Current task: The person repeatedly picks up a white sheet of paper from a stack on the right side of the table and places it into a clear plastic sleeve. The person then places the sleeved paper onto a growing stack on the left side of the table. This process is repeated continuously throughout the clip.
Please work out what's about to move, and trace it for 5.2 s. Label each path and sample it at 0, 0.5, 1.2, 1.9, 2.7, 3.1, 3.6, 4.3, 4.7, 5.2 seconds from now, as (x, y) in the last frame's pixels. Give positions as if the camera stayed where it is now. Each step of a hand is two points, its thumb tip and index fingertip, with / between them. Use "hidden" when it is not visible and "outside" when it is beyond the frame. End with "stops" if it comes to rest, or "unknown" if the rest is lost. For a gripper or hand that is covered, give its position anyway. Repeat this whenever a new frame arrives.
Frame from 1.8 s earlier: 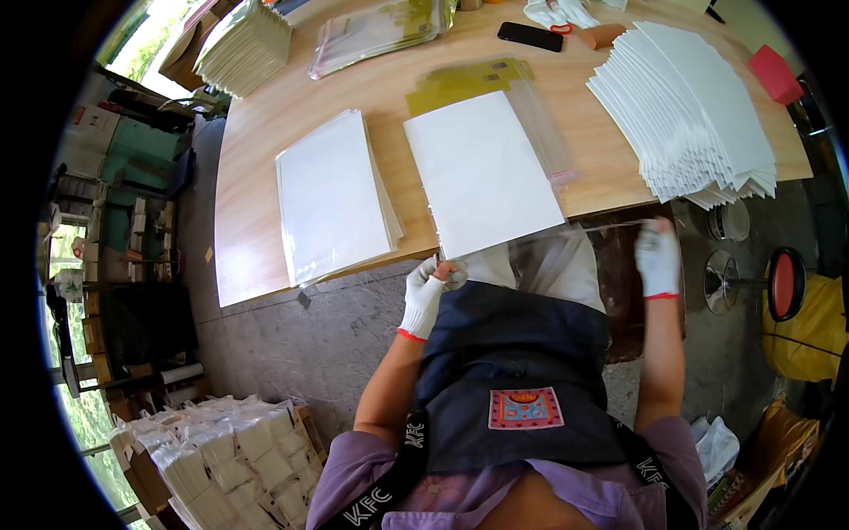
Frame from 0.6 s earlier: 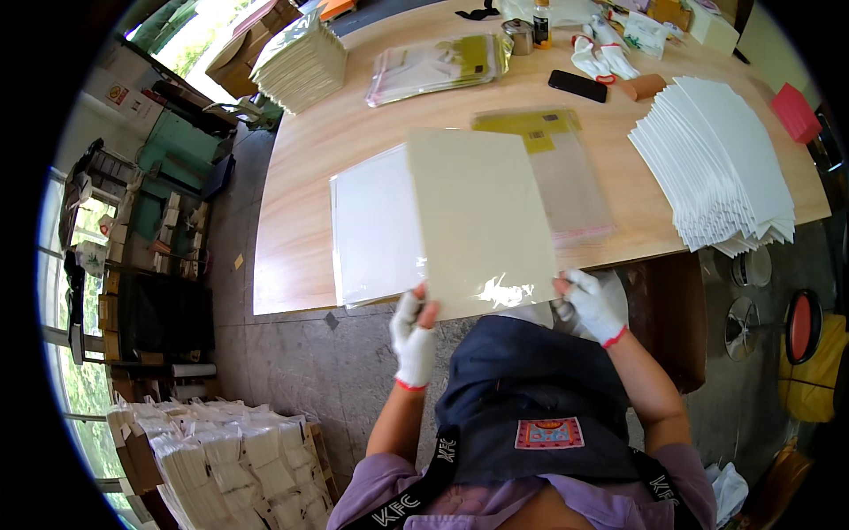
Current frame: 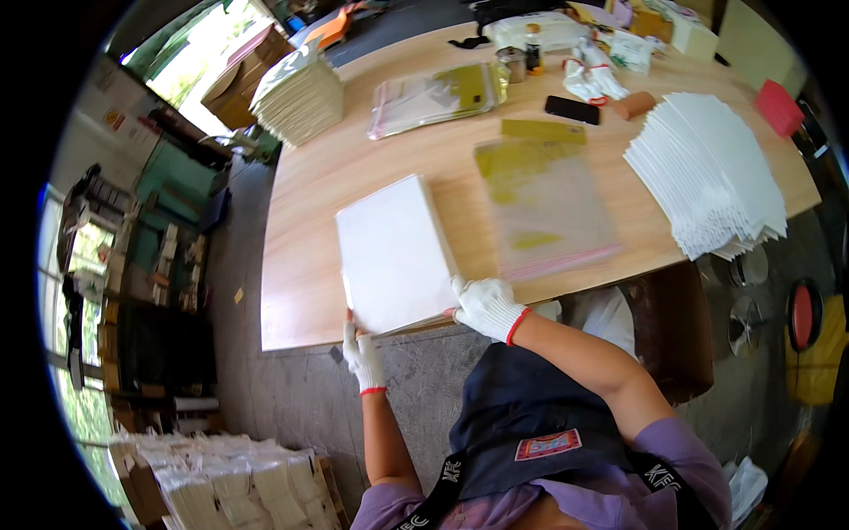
white paper sheet: (730, 156) (730, 156) (747, 203) (615, 274) (600, 272) (597, 273) (605, 282) (578, 278) (561, 240) (560, 240)
clear plastic sleeve with yellow header: (547, 209) (547, 209) (549, 214) (519, 208) (530, 215) (530, 214) (540, 225) (559, 253) (560, 233) (558, 236)
left hand: (359, 334)/(350, 310) (356, 308)/(338, 279) (523, 248)/(526, 232) (494, 250)/(502, 236) (496, 257)/(504, 246) (492, 271)/(505, 247) (517, 278)/(480, 258) (567, 342)/(565, 331) (549, 326)/(551, 324) (519, 321)/(521, 323)
right hand: (448, 314)/(467, 285) (742, 248)/(735, 244) (767, 257)/(762, 254) (664, 308)/(654, 292) (657, 301)/(642, 288) (650, 305)/(637, 289) (644, 326)/(637, 316) (590, 344)/(581, 338) (577, 324)/(571, 329) (534, 329)/(541, 322)

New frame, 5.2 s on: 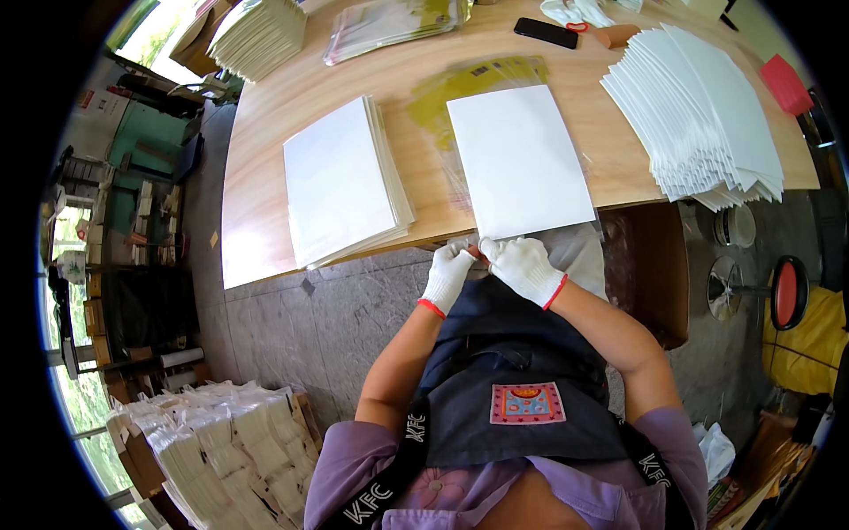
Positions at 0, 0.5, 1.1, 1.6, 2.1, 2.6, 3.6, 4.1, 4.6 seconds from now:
white paper sheet: (520, 162) (518, 169) (512, 176) (373, 163) (338, 180) stops
clear plastic sleeve with yellow header: (517, 156) (516, 163) (509, 167) (373, 163) (338, 180) stops
white paper sheet: (731, 98) (731, 98) (731, 98) (731, 98) (731, 98) (736, 110) (644, 168) (565, 205) (557, 213)
clear plastic sleeve with yellow header: hidden hidden hidden (498, 127) (498, 127) (498, 127) (497, 126) (506, 127) (518, 141)
left hand: (475, 248)/(479, 251) (466, 258)/(463, 253) (472, 245)/(467, 240) (323, 249)/(321, 235) (310, 257)/(284, 241) (433, 177)/(435, 149) (461, 177)/(459, 163) (460, 170)/(471, 161) (477, 186)/(450, 158)
right hand: (491, 257)/(499, 250) (640, 295)/(646, 295) (591, 213)/(592, 224) (457, 210)/(456, 211) (528, 215)/(529, 207) (733, 165)/(738, 157) (730, 220)/(721, 207) (636, 243)/(624, 229) (624, 257)/(613, 247)

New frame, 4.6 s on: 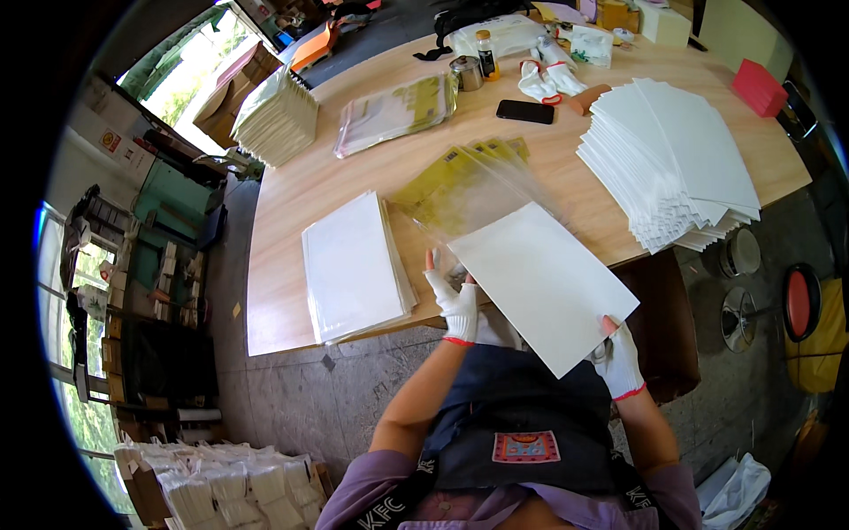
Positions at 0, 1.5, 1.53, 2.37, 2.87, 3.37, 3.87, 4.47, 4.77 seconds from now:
white paper sheet: (544, 285) (498, 245) (498, 245) (503, 253) (496, 258) (436, 257) (351, 266) stops
clear plastic sleeve with yellow header: (484, 232) (493, 241) (493, 241) (500, 247) (494, 250) (434, 257) (350, 266) stops
left hand: (469, 269)/(443, 246) (478, 328)/(487, 331) (479, 329)/(487, 332) (466, 334)/(468, 341) (463, 335)/(461, 330) (395, 328)/(387, 309) (326, 338)/(319, 320) (409, 340)/(393, 317) (502, 296)/(503, 268)
right hand: (608, 315)/(599, 308) (490, 334)/(497, 325) (490, 335)/(497, 325) (670, 325)/(670, 319) (563, 306)/(570, 298) (517, 303)/(517, 307) (401, 318)/(419, 293) (685, 205)/(693, 198) (700, 192)/(706, 186)

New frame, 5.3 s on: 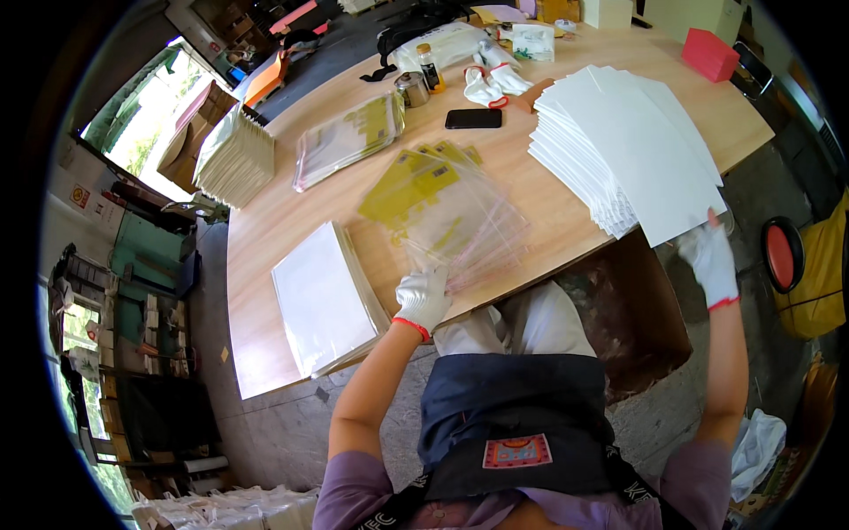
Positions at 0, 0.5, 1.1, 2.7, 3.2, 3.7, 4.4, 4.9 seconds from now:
white paper sheet: (653, 156) (539, 321) (528, 299) (467, 247) (469, 258) (464, 261) (341, 268) (325, 296)
clear plastic sleeve with yellow header: (454, 232) (459, 242) (464, 236) (466, 242) (467, 253) (462, 254) (342, 267) (325, 296)
left hand: (448, 292)/(444, 272) (430, 288)/(434, 273) (425, 282)/(435, 270) (455, 332)/(462, 333) (442, 346)/(444, 346) (440, 335)/(435, 337) (329, 359)/(318, 345) (310, 379)/(290, 364)
right hand: (713, 204)/(694, 210) (627, 305)/(614, 293) (601, 311)/(591, 305) (469, 336)/(471, 327) (644, 324)/(647, 321) (530, 302)/(540, 293) (432, 306)/(428, 308) (489, 274)/(491, 267)

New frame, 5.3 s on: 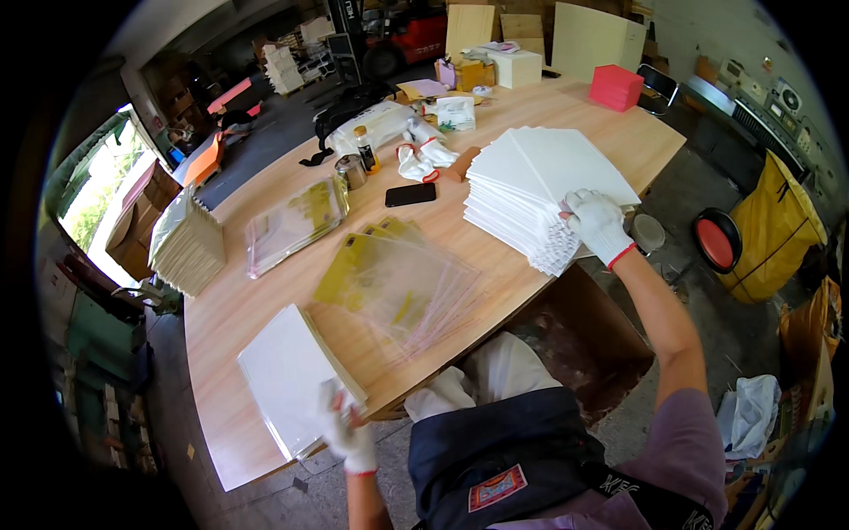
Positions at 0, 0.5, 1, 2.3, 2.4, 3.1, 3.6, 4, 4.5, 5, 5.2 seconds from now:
white paper sheet: (581, 166) (581, 211) (535, 278) (457, 342) (447, 334) (423, 318) (423, 327) (423, 323) (424, 323) (429, 314) (430, 316)
clear plastic sleeve with yellow header: (391, 289) (408, 295) (412, 299) (434, 325) (434, 324) (415, 314) (416, 320) (419, 320) (420, 321) (424, 312) (425, 313)
left hand: (350, 405)/(334, 387) (422, 354)/(418, 336) (402, 347)/(402, 334) (468, 381)/(465, 374) (468, 384)/(465, 378) (427, 395)/(434, 398) (429, 411)/(433, 413) (429, 401)/(440, 402) (437, 398)/(445, 397) (431, 384)/(439, 382) (438, 390)/(444, 388)
right hand: (569, 213)/(574, 207) (627, 271)/(626, 276) (613, 289)/(600, 283) (508, 379)/(499, 379) (499, 375)/(489, 376) (442, 401)/(441, 391) (589, 342)/(590, 344) (453, 396)/(451, 391) (449, 402)/(439, 397) (459, 393)/(461, 386) (452, 396)/(451, 388)

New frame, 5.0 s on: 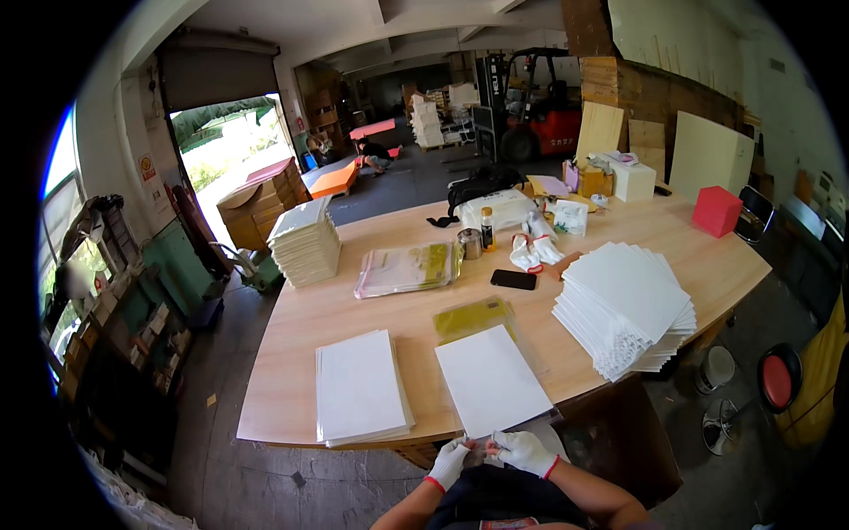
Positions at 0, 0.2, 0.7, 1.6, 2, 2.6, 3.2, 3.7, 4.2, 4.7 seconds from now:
white paper sheet: (492, 380) (493, 382) (496, 380) (494, 383) (485, 394) (469, 391) (354, 386) stops
clear plastic sleeve with yellow header: (490, 375) (490, 377) (494, 374) (493, 377) (484, 388) (469, 391) (354, 386) stops
white paper sheet: (639, 289) (639, 289) (639, 289) (639, 289) (639, 289) (639, 289) (639, 289) (639, 289) (634, 301) (572, 394)
clear plastic sleeve with yellow header: hidden hidden hidden hidden hidden hidden (486, 372) (486, 372) (479, 365) (475, 357)
left hand: (469, 439)/(476, 441) (472, 447)/(478, 448) (460, 437)/(464, 438) (441, 457)/(440, 445) (451, 446)/(449, 442) (429, 427)/(431, 417) (310, 427)/(313, 419) (350, 435)/(341, 413) (474, 409)/(476, 387) (460, 401)/(460, 393)
right hand: (490, 451)/(494, 446) (483, 453)/(485, 446) (562, 412)/(564, 415) (572, 445)/(581, 441) (535, 431)/(545, 427) (517, 408)/(519, 391) (515, 416)/(516, 399) (659, 343)/(661, 349) (664, 342)/(664, 348) (644, 396)/(631, 384)

